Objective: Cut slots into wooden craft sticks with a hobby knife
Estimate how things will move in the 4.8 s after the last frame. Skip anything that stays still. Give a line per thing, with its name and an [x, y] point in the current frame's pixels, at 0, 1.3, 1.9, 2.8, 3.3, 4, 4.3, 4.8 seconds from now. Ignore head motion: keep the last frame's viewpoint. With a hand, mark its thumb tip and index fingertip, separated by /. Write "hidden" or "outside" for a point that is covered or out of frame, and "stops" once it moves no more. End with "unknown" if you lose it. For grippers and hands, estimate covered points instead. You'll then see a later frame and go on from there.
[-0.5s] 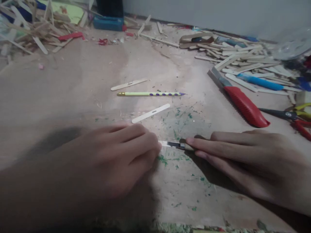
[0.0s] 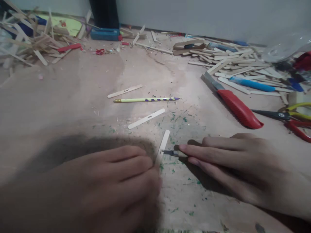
wooden-handled hobby knife: [182, 154] [177, 155] [181, 148] [186, 155] [190, 159] [187, 154] [194, 145] [187, 155]
wooden craft stick: hidden hidden [162, 151] [163, 157] [164, 162] stops
right hand: [195, 155]/[176, 155] [188, 155]/[166, 159] [189, 148]/[172, 151] unknown

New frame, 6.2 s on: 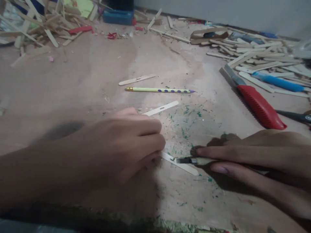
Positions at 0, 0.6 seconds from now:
left hand: [157, 145]/[150, 159] [149, 145]/[148, 161]
right hand: [209, 165]/[183, 157] [208, 165]/[188, 174]

